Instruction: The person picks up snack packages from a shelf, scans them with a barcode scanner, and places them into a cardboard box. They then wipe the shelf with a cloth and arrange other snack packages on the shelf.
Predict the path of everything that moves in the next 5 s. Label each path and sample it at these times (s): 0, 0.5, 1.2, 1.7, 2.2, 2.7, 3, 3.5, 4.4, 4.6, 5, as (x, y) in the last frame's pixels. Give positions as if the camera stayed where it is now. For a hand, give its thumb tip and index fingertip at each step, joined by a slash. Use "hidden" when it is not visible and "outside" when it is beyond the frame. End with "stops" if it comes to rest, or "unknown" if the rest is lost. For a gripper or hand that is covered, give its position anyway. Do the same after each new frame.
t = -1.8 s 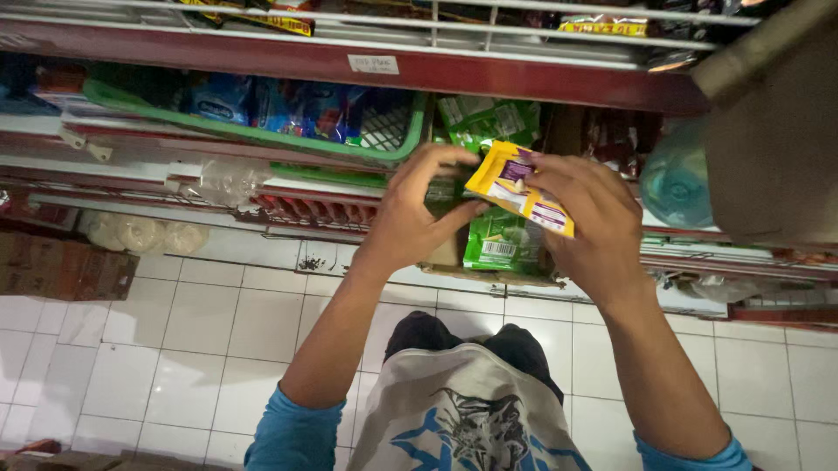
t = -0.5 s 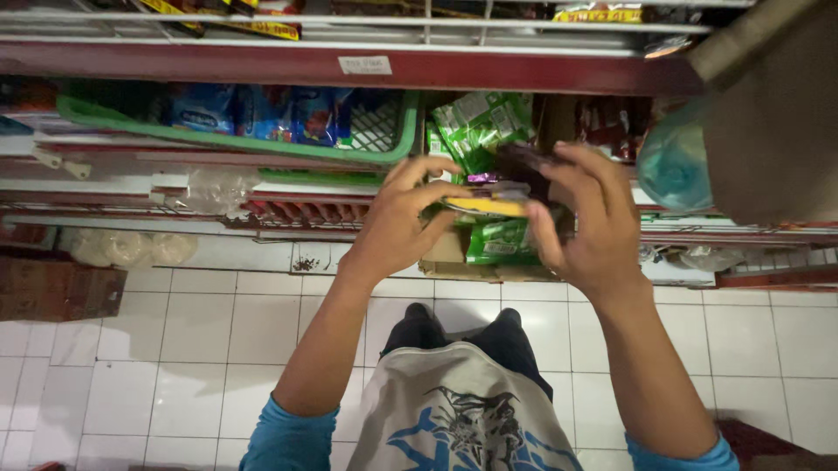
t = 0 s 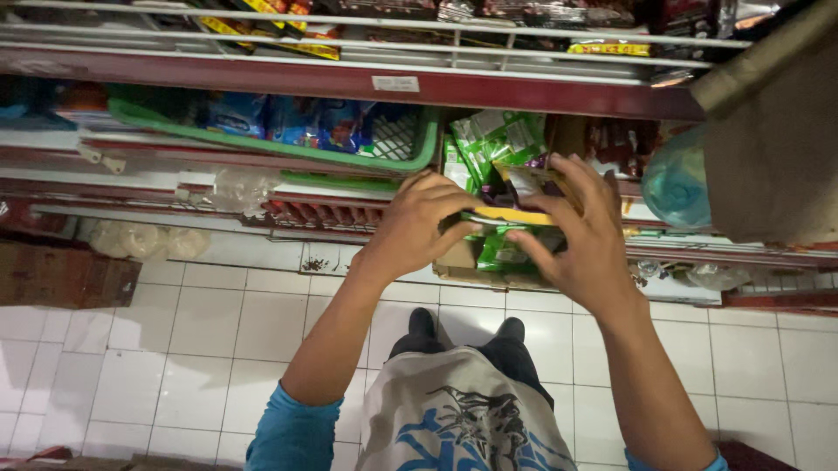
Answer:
yellow and purple Chocolatos sachet strip: (511, 209) (515, 197) (558, 184) (558, 184) (558, 184) (558, 184) (539, 200) (541, 192) (538, 193) (562, 174) (574, 148)
green Chocolatos sachet: (495, 222) (504, 218) (516, 211) (524, 199) (532, 208) (527, 201) (518, 220) (523, 238) (509, 239) (507, 239) (503, 247)
green Chocolatos sachet: (508, 251) (508, 251) (508, 251) (508, 251) (553, 240) (557, 231) (554, 237) (545, 240) (515, 247) (514, 250) (504, 259)
left hand: (480, 229)/(482, 202) (481, 271)/(478, 203) (505, 275)/(497, 213) (510, 277)/(504, 206) (509, 282)/(508, 211) (512, 284)/(502, 197) (509, 285)/(509, 216) (507, 270)/(500, 224) (482, 250)/(480, 234) (483, 255)/(481, 231) (487, 280)/(487, 227)
right hand: (510, 238)/(531, 199) (510, 231)/(519, 199) (541, 217)/(569, 175) (561, 231)/(589, 197) (553, 242)/(573, 224) (578, 312)/(591, 230) (549, 250)/(566, 228) (524, 250)/(550, 223) (560, 231)/(549, 209) (597, 193)/(584, 168) (524, 205)/(519, 193)

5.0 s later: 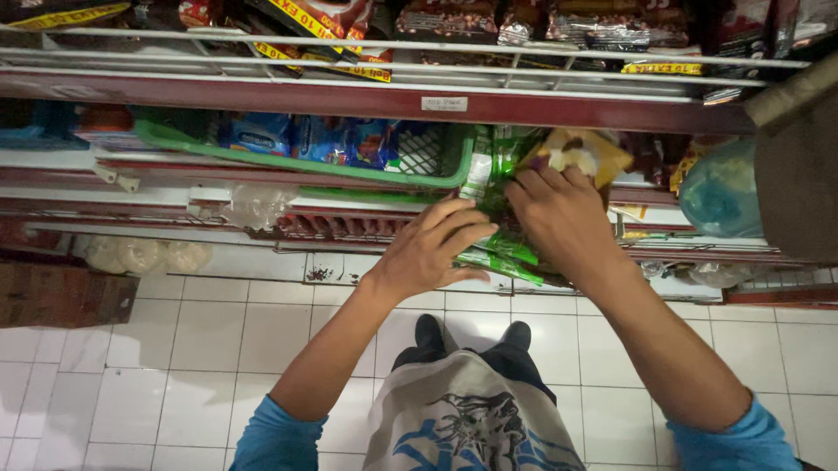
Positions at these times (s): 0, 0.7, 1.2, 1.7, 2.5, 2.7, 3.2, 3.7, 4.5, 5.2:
yellow and purple Chocolatos sachet strip: (576, 157) (559, 156) (559, 156) (559, 156) (559, 156) (559, 156) (536, 160) (542, 141) stops
green Chocolatos sachet: (504, 253) (501, 250) (494, 254) (499, 273) (501, 271) (502, 265) (503, 266) (503, 268) (503, 263) (508, 269)
green Chocolatos sachet: (508, 268) (505, 263) (502, 263) (505, 288) (506, 282) (507, 277) (508, 278) (506, 281) (508, 273) (514, 281)
green Chocolatos sachet: (513, 149) (524, 162) (493, 233) (497, 252) (498, 251) (500, 243) (513, 250) stops
green Chocolatos sachet: hidden hidden (493, 141) (492, 152) (510, 197) (501, 224) (520, 241) (523, 244) (533, 239) (492, 209)
yellow and purple Chocolatos sachet: hidden hidden hidden hidden hidden hidden hidden (530, 201) (553, 204) (544, 259)
left hand: (488, 285)/(488, 232) (488, 277)/(478, 237) (491, 277)/(479, 212) (484, 293)/(490, 256) (494, 287)/(485, 238) (496, 284)/(462, 210) (488, 279)/(499, 238) (478, 283)/(493, 242) (490, 283)/(505, 231) (489, 291)/(526, 223)
right hand: (525, 211)/(520, 199) (542, 159)/(548, 152) (492, 246)/(493, 214) (503, 193)/(505, 167) (553, 223)/(556, 217) (563, 249)/(562, 248) (548, 249)/(544, 204) (531, 238)/(540, 177) (581, 203)/(574, 194) (551, 243)/(550, 238)

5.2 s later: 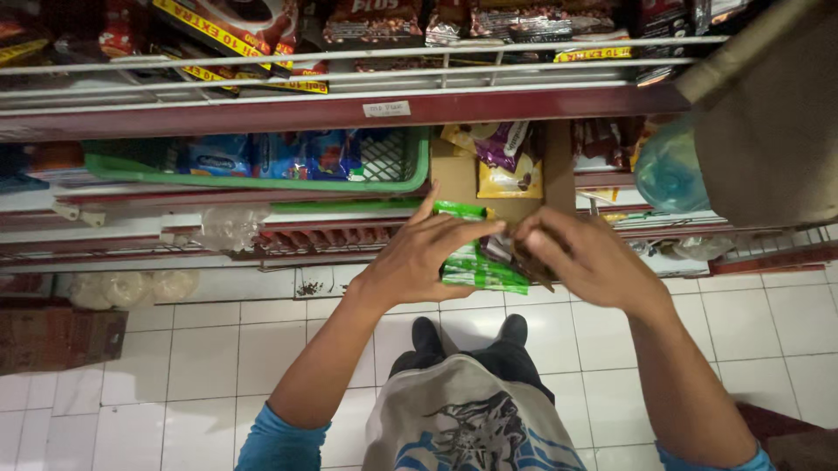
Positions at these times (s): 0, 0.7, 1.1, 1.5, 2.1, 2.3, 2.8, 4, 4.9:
yellow and purple Chocolatos sachet strip: (492, 140) (492, 140) (492, 140) (492, 140) (516, 196) (517, 197) (532, 219) (517, 244) (541, 262)
green Chocolatos sachet: (484, 271) (487, 298) (485, 297) (494, 299) (491, 304) (490, 304) (497, 292) (495, 303) (499, 287)
green Chocolatos sachet: (490, 283) (491, 310) (489, 308) (498, 310) (494, 315) (494, 314) (500, 302) (499, 312) (503, 296)
green Chocolatos sachet: (471, 255) (466, 275) hidden hidden hidden hidden hidden hidden hidden
green Chocolatos sachet: (461, 213) (464, 236) (459, 235) (462, 239) (464, 240) (463, 238) (477, 238) hidden (471, 251)
yellow and purple Chocolatos sachet: (517, 258) (525, 279) (533, 285) (533, 293) (528, 303) (530, 303) (535, 289) (538, 301) (545, 286)
yellow and purple Chocolatos sachet: (511, 178) (494, 196) (525, 199) (529, 270) (529, 272) (529, 272) (535, 270) (533, 276) (549, 275)
dark brown sachet: hidden hidden hidden hidden hidden hidden (497, 127) (496, 136) (486, 208)
left hand: (469, 294)/(496, 224) (465, 317)/(498, 269) (459, 317)/(499, 274) (474, 315)/(499, 252) (467, 321)/(504, 269) (468, 321)/(506, 271) (472, 317)/(507, 262) (477, 326)/(511, 285) (488, 301)/(516, 270)
right hand: (523, 241)/(523, 236) (551, 187)/(543, 170) (563, 207)/(579, 172) (540, 252)/(533, 244) (517, 210)/(542, 164) (512, 209)/(531, 162) (539, 267)/(542, 231) (477, 194)/(487, 140) (516, 223)/(508, 206)

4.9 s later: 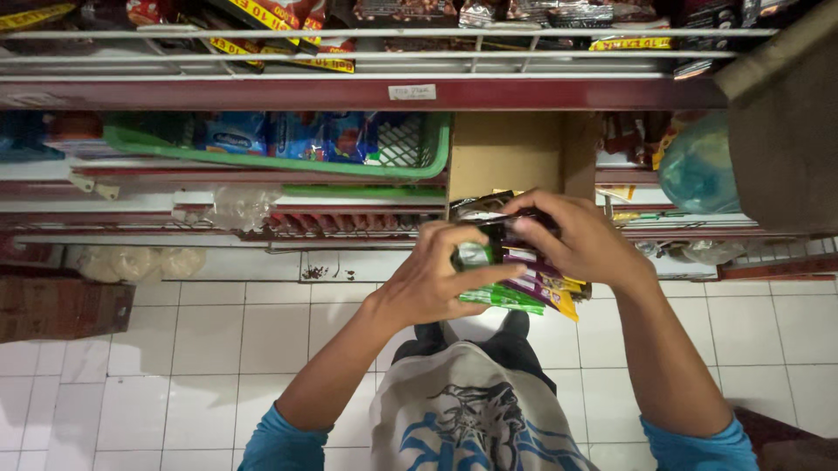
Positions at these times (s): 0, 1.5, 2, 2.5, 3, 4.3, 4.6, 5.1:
cardboard box: (520, 203) (490, 165) (431, 168) stops
green plastic basket: (280, 144) (280, 144) (280, 144) (259, 200) (265, 221) (303, 203) (320, 207) (287, 205)
yellow and purple Chocolatos sachet strip: (543, 268) (509, 148) (509, 148) hidden hidden hidden hidden hidden
green Chocolatos sachet: (500, 294) (468, 165) (468, 165) hidden hidden hidden hidden hidden
green Chocolatos sachet: (504, 304) (470, 175) (470, 175) hidden hidden hidden hidden hidden
green Chocolatos sachet: (471, 255) (445, 145) hidden hidden hidden hidden hidden hidden
yellow and purple Chocolatos sachet: (547, 293) (510, 162) (510, 162) hidden hidden hidden hidden hidden
yellow and purple Chocolatos sachet: (550, 280) (507, 151) hidden hidden hidden hidden hidden hidden
dark brown sachet: (487, 212) (501, 134) hidden hidden hidden hidden hidden hidden
blue SariWangi tea sachet: (299, 136) (299, 136) (299, 136) (299, 136) (299, 136) (238, 244) (229, 278) (187, 283)
blue SariWangi tea sachet: (236, 135) (236, 135) (236, 135) (236, 135) (236, 135) (236, 135) (236, 135) (241, 225)
left hand: (488, 306)/(517, 275) (465, 228)/(471, 202) (370, 200)/(362, 179) (344, 251)/(324, 229) (333, 274)/(307, 256) (331, 270)/(284, 247) (316, 270)/(273, 249) (326, 266)/(258, 237)
right hand: (517, 227)/(509, 210) (521, 211)/(529, 194) (476, 237)/(481, 217) (398, 251)/(390, 230) (327, 230)/(329, 188) (349, 235)/(343, 215) (380, 255)/(354, 253) (320, 218)/(322, 188)

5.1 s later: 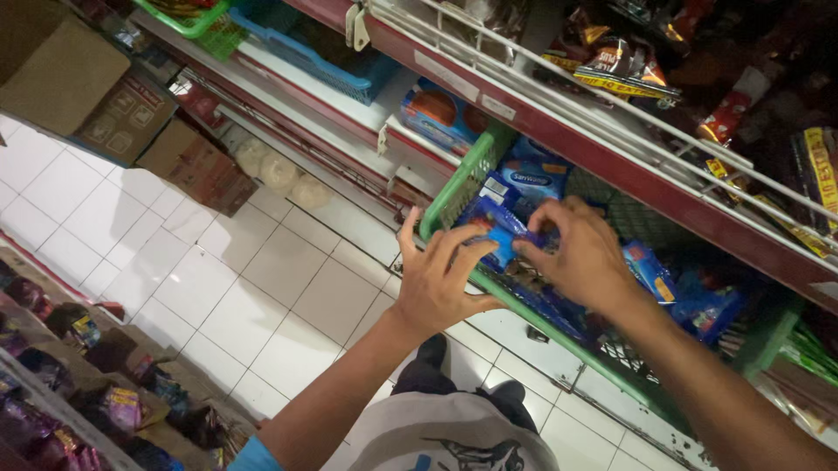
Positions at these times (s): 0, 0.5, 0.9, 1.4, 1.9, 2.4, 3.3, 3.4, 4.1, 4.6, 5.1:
green plastic basket: (609, 268) (613, 268) (620, 268) (638, 268) (643, 282) (656, 278) (623, 268) (622, 269) (638, 282) (653, 289) (623, 261)
blue SariWangi tea sachet: (498, 233) (497, 224) (528, 231) (527, 257) (537, 285) (536, 288) hidden hidden hidden hidden (515, 252)
blue SariWangi tea sachet: (530, 181) (530, 181) (530, 181) (530, 181) (559, 203) (565, 204) (565, 204) (565, 204) (565, 204) (574, 210) (505, 230)
blue SariWangi tea sachet: (576, 233) (576, 233) (576, 233) (576, 233) (576, 233) (576, 233) (613, 222) (629, 227) (598, 287) (624, 285) (673, 263)
left hand: (518, 302)/(489, 244) (515, 308)/(488, 269) (514, 306)/(494, 266) (531, 303)/(503, 247) (515, 317)/(513, 272) (521, 320)/(535, 247) (497, 317)/(525, 283) (497, 319)/(526, 283) (503, 326)/(524, 277) (522, 316)/(544, 283) (540, 300)/(589, 288)
right hand: (519, 250)/(538, 228) (519, 238)/(540, 213) (537, 232)/(549, 199) (528, 248)/(544, 225) (558, 219)/(563, 202) (544, 292)/(522, 243) (575, 252)/(604, 213) (574, 248)/(600, 224) (557, 282)/(565, 293) (574, 247)/(594, 228) (626, 290)/(671, 255)

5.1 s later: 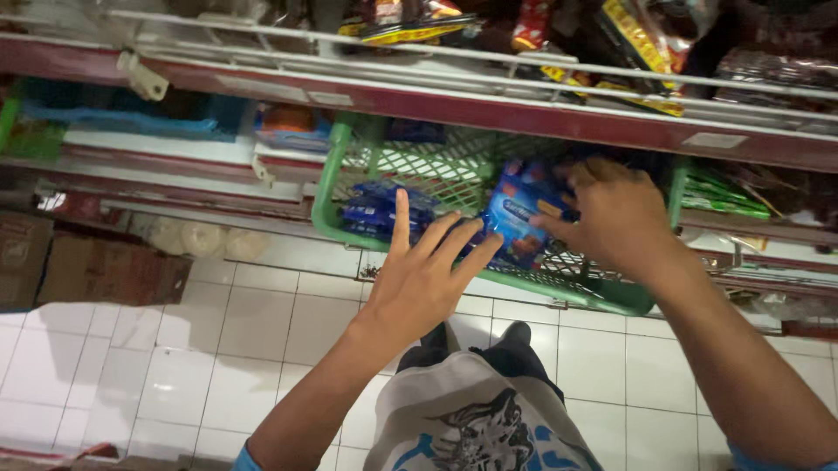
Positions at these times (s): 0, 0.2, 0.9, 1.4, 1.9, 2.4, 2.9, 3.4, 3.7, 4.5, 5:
blue SariWangi tea sachet: (458, 232) (460, 219) (465, 222) (468, 236) (471, 233) (485, 229) (470, 242) (473, 244) (476, 243) (478, 242) (473, 247)
blue SariWangi tea sachet: (521, 213) (519, 219) (539, 246) (536, 274) (536, 274) (536, 274) (533, 264) (539, 268) (543, 266) (537, 267) (536, 276)
blue SariWangi tea sachet: hidden hidden (523, 166) (512, 178) (507, 195) (528, 240) (534, 246) (530, 246) (528, 242) (529, 240) (528, 248)
blue SariWangi tea sachet: (613, 197) (613, 197) (613, 197) (613, 197) (613, 197) (613, 197) (605, 189) (584, 198) (601, 191) (571, 268) (556, 276)
left hand: (460, 267)/(496, 238) (460, 272)/(491, 249) (475, 274)/(512, 228) (472, 295)/(505, 275) (474, 293)/(503, 274) (501, 280)/(533, 251) (492, 308)/(539, 264) (499, 304)/(533, 271) (521, 311)/(533, 270) (508, 295)/(545, 266) (497, 320)/(554, 277)
right hand: (536, 222)/(562, 173) (538, 226)/(552, 195) (543, 269)/(541, 244) (503, 225)/(503, 168) (511, 239)/(516, 168) (534, 233)/(536, 213) (579, 213)/(625, 187) (583, 216)/(600, 164) (585, 218)/(603, 210) (613, 295)/(603, 278) (574, 219)/(602, 181)

